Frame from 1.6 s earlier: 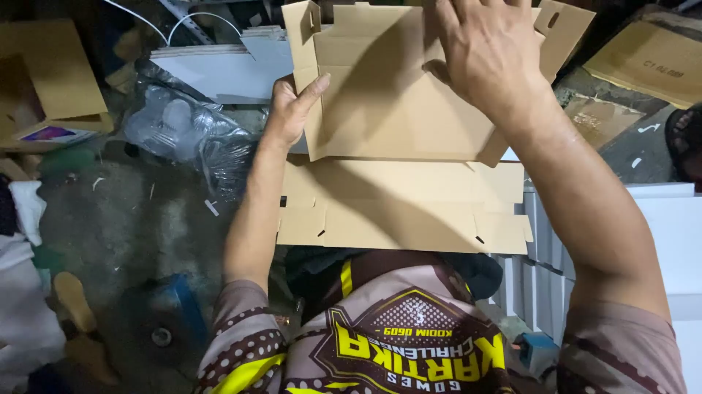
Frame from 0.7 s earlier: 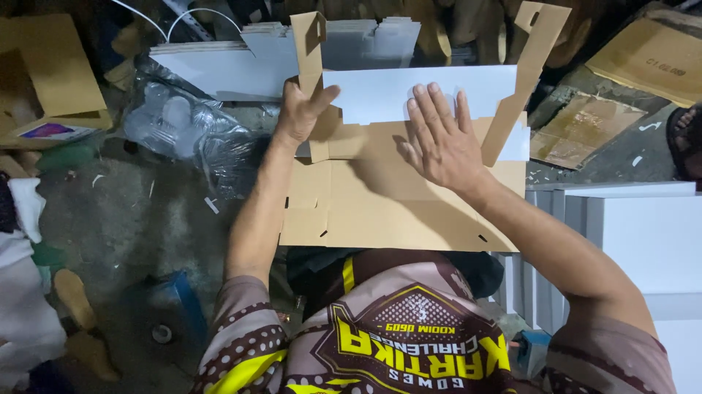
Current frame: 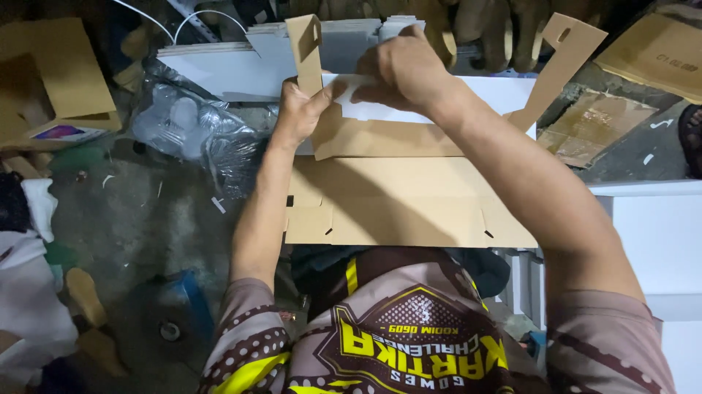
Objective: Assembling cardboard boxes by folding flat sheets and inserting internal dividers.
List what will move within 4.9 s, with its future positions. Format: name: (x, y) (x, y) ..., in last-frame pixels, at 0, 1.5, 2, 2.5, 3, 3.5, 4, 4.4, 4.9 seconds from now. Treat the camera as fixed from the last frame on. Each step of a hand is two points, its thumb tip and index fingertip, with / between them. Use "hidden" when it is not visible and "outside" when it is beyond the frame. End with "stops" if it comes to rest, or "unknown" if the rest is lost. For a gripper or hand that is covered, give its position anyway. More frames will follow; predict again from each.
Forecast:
left hand: (338, 85)/(336, 88) (333, 81)/(326, 74) (329, 84)/(323, 67) (326, 76)/(336, 59) (327, 82)/(334, 54) (333, 56)/(334, 47) (330, 53)/(333, 53) (332, 62)/(332, 56) (333, 65)/(334, 62)
right hand: (349, 100)/(371, 85) (552, 73)/(583, 47) (518, 80)/(504, 89) (490, 147)/(532, 79) (466, 46)/(454, 43) (442, 31)/(450, 30) (458, 29)/(469, 55) (462, 15)/(454, 27) (427, 72)/(418, 44)

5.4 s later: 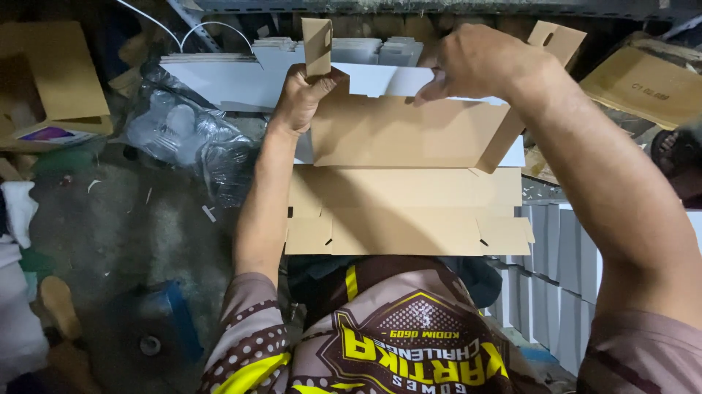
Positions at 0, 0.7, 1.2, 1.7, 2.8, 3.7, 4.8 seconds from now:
brown and white cardboard box blank: (400, 165) (403, 165) (404, 163) (407, 165) (417, 167) (417, 168) (409, 164)
left hand: (343, 78)/(346, 74) (353, 69)/(354, 56) (345, 72)/(339, 59) (344, 71)/(330, 74) (342, 72)/(331, 67) (345, 71)/(334, 65) (317, 76)/(322, 64)
right hand: (417, 102)/(448, 88) (358, 75)/(384, 68) (431, 69)/(436, 58) (458, 69)/(467, 65) (518, 80)/(528, 72) (528, 69)/(526, 68) (484, 58)/(513, 69)

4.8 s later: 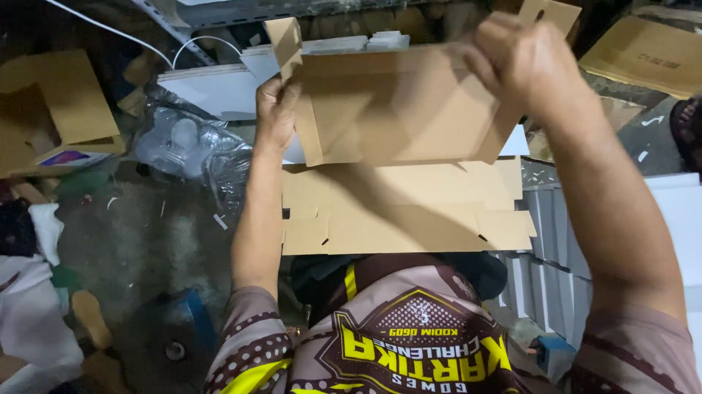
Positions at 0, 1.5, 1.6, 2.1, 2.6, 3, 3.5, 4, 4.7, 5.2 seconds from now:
left hand: (299, 82)/(304, 68) (301, 74)/(306, 62) (298, 76)/(302, 79) (292, 65)/(294, 48) (301, 61)/(303, 52) (307, 58)/(297, 45) (311, 41)/(304, 54) (315, 62)/(309, 51) (308, 51)/(305, 43) (299, 59)/(297, 58)
right hand: (463, 47)/(494, 56) (316, 29)/(320, 28) (311, 41)/(314, 43) (342, 42)/(341, 35) (376, 22)/(377, 33) (575, 16)/(571, 14) (552, 43)/(540, 22) (524, 68)/(528, 69) (514, 74)/(528, 96) (538, 104)/(516, 63)

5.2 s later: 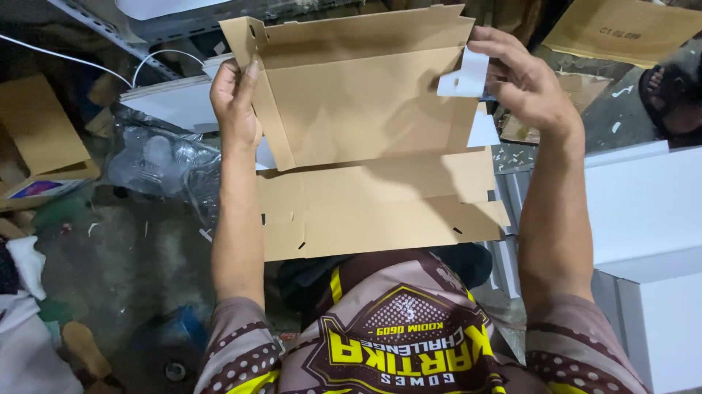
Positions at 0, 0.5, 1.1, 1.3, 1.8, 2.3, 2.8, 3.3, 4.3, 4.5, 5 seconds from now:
brown and white cardboard box blank: (373, 160) (370, 159) (357, 161) (360, 160) (365, 159) (368, 157) (366, 158) (373, 156) (367, 107) (365, 102) (360, 102)
left hand: (254, 66)/(253, 64) (257, 72)/(253, 75) (248, 55)/(254, 61) (254, 68)/(258, 49) (273, 77)/(262, 54) (269, 78)/(267, 81) (259, 85)/(258, 61) (273, 83)/(269, 67) (263, 55)/(270, 63) (270, 84)/(273, 87) (265, 64)/(270, 72)
right hand: (498, 88)/(472, 50) (485, 21)/(483, 28) (316, 21)/(325, 0) (322, 16)/(327, 8) (335, 15)/(346, 22) (335, 14)/(351, 26) (335, 17)/(352, 27) (328, 26)/(337, 23) (447, 42)/(469, 57) (449, 34)/(468, 47) (497, 82)/(522, 57)

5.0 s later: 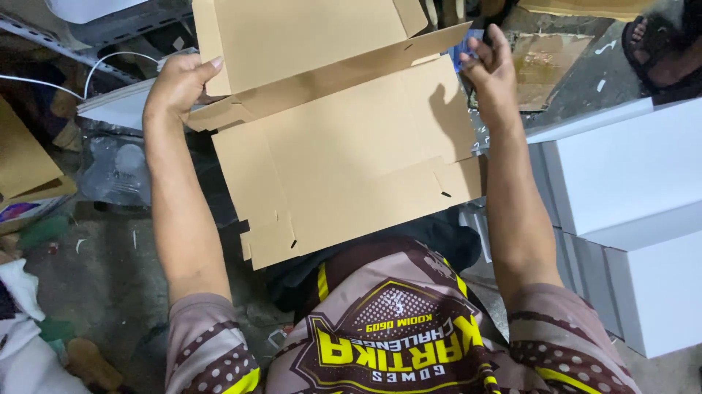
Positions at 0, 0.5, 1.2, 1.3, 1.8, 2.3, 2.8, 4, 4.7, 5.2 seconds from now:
brown and white cardboard box blank: (329, 90) (329, 87) (327, 82) (327, 82) (328, 89) (332, 92) (323, 84) (316, 85) stops
left hand: (219, 59)/(227, 66) (220, 58)/(227, 63) (215, 54)/(224, 56) (217, 54)/(226, 54) (225, 56)/(233, 61) (242, 27)/(237, 34) (433, 70)/(410, 89) (433, 71)/(409, 76) (404, 75)/(399, 85) (399, 68)/(406, 67)
right hand: (471, 54)/(496, 23) (449, 49)/(471, 31) (418, 70)/(411, 70) (425, 70)/(417, 69) (429, 108)/(434, 119) (424, 115)/(428, 132) (425, 120)/(420, 118) (475, 144)/(459, 120) (440, 126)/(434, 123) (433, 121)/(437, 136)

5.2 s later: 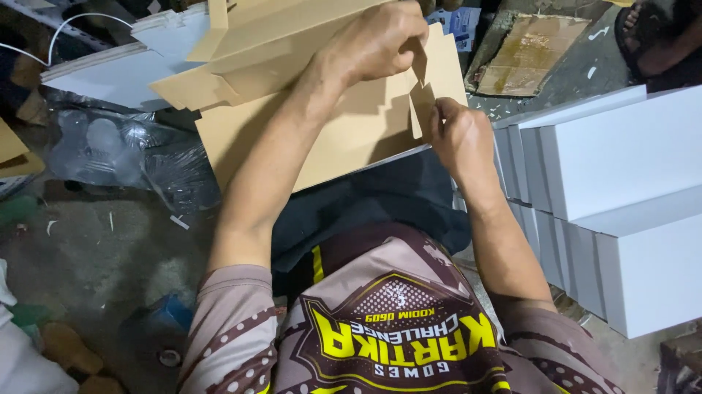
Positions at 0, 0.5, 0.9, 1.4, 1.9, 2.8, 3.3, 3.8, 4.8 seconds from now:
brown and white cardboard box blank: (310, 60) (307, 60) (306, 62) (309, 64) (313, 64) (312, 65) (311, 69) (310, 74) (310, 77)
left hand: (403, 50)/(411, 49) (404, 58)/(408, 63) (407, 66)/(435, 62) (399, 75)/(443, 67) (404, 91)/(436, 89) (421, 132)/(416, 114) (386, 166)/(391, 168) (387, 166)/(399, 161) (388, 169)/(403, 164)
right hand: (436, 109)/(440, 125) (434, 110)/(440, 127) (431, 114)/(442, 132) (437, 113)/(445, 133) (434, 120)/(445, 138) (429, 104)/(436, 106) (422, 49)/(418, 48) (423, 49)/(420, 59) (441, 146)/(441, 156)

